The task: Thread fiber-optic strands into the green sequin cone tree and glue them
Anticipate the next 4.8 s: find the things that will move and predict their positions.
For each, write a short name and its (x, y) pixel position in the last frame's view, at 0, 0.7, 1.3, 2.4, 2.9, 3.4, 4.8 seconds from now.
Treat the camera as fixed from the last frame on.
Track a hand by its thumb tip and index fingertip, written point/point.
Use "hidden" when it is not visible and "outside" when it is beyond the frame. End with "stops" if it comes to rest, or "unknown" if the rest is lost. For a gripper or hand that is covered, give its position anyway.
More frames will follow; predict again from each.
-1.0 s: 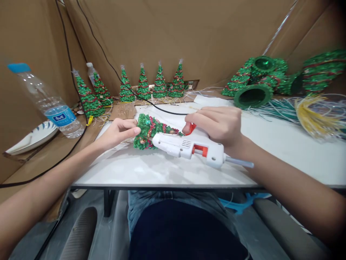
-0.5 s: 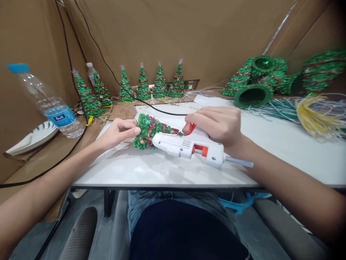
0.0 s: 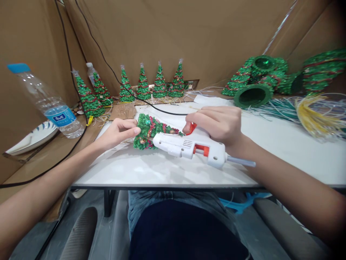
green sequin cone tree: (151, 131) (151, 132) (150, 132) (151, 132) (157, 134) stops
white hot glue gun: (191, 148) hidden (191, 138) (195, 131) hidden (212, 99) (200, 117)
right hand: (186, 119)/(188, 125) (190, 117)/(188, 124) (181, 126)/(187, 127) (187, 129)/(187, 129) (189, 116)/(201, 116) (201, 106)/(204, 100) (209, 120)/(201, 108)

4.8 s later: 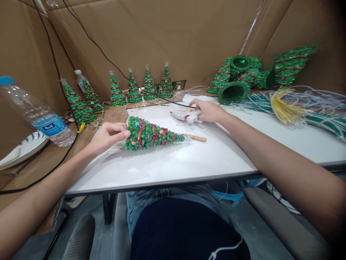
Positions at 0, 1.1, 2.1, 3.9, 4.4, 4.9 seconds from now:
left hand: (132, 133)/(125, 143) (132, 134)/(125, 144) (133, 137)/(129, 133) (129, 131)/(129, 126) stops

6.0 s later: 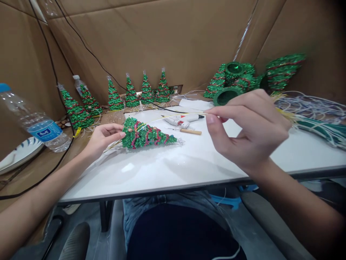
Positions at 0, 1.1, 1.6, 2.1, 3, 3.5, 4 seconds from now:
yellow fiber-optic strand: (176, 114) (166, 142) (158, 148) (154, 144) (150, 144) (150, 145) (143, 145)
left hand: (126, 135)/(124, 129) (127, 135)/(124, 132) (125, 135)/(124, 136) (122, 130)/(125, 140) (122, 123)/(138, 132) unknown
right hand: (210, 113)/(207, 120) (195, 149)/(200, 159) (180, 160)/(184, 166) (169, 146)/(177, 154) (163, 147)/(167, 151) (163, 147)/(166, 149) (151, 144)/(154, 149)

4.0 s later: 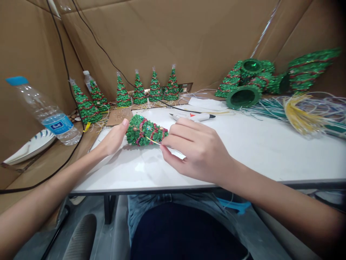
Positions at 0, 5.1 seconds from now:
right hand: (164, 142)/(166, 147) (155, 146)/(154, 152)

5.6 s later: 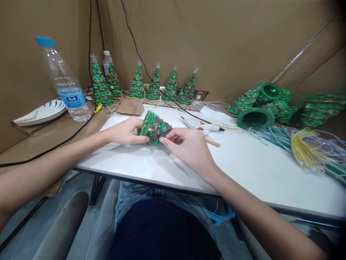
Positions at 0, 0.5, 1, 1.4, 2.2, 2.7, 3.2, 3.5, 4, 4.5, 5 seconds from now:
green sequin cone tree: (155, 129) (157, 129) (156, 129) (156, 129) (157, 130) (162, 132) (164, 131) (164, 131) (163, 132) (162, 130) (161, 130)
white hot glue gun: (201, 126) (201, 126) (201, 126) (201, 126) (201, 126) (201, 126) (200, 125) (204, 124) (241, 132) (217, 152) (208, 153)
right hand: (164, 139)/(165, 143) (158, 138)/(157, 116) (159, 135)/(156, 117) (161, 136)/(157, 118) (164, 136)/(156, 119) (191, 121)/(181, 115) (211, 130)/(199, 122) (211, 126)/(202, 119) (220, 127)/(223, 127) (205, 134)/(207, 139) (202, 135)/(204, 138)

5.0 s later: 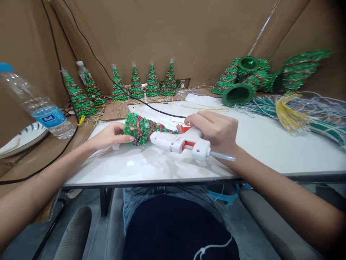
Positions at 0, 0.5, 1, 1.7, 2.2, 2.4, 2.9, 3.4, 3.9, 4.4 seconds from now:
white hot glue gun: (182, 143) (183, 142) (183, 143) (184, 144) (185, 145) (185, 145) (191, 113) (160, 108) (159, 110) (159, 111)
left hand: (136, 140)/(137, 141) (134, 140)/(134, 143) (135, 140)/(135, 143) (135, 139)/(135, 142) (128, 140)/(131, 142) (131, 136)/(126, 139) (138, 139)/(128, 141) (141, 138)/(127, 137) (141, 139)/(126, 137) (140, 138)/(124, 138)
right hand: (181, 125)/(186, 127) (178, 127)/(186, 128) (180, 127)/(187, 128) (179, 127)/(188, 129) (180, 127)/(188, 128) (180, 128)/(186, 129) (178, 118)/(180, 119) (148, 127)/(155, 123) (148, 128)/(155, 125) (149, 128)/(156, 126)

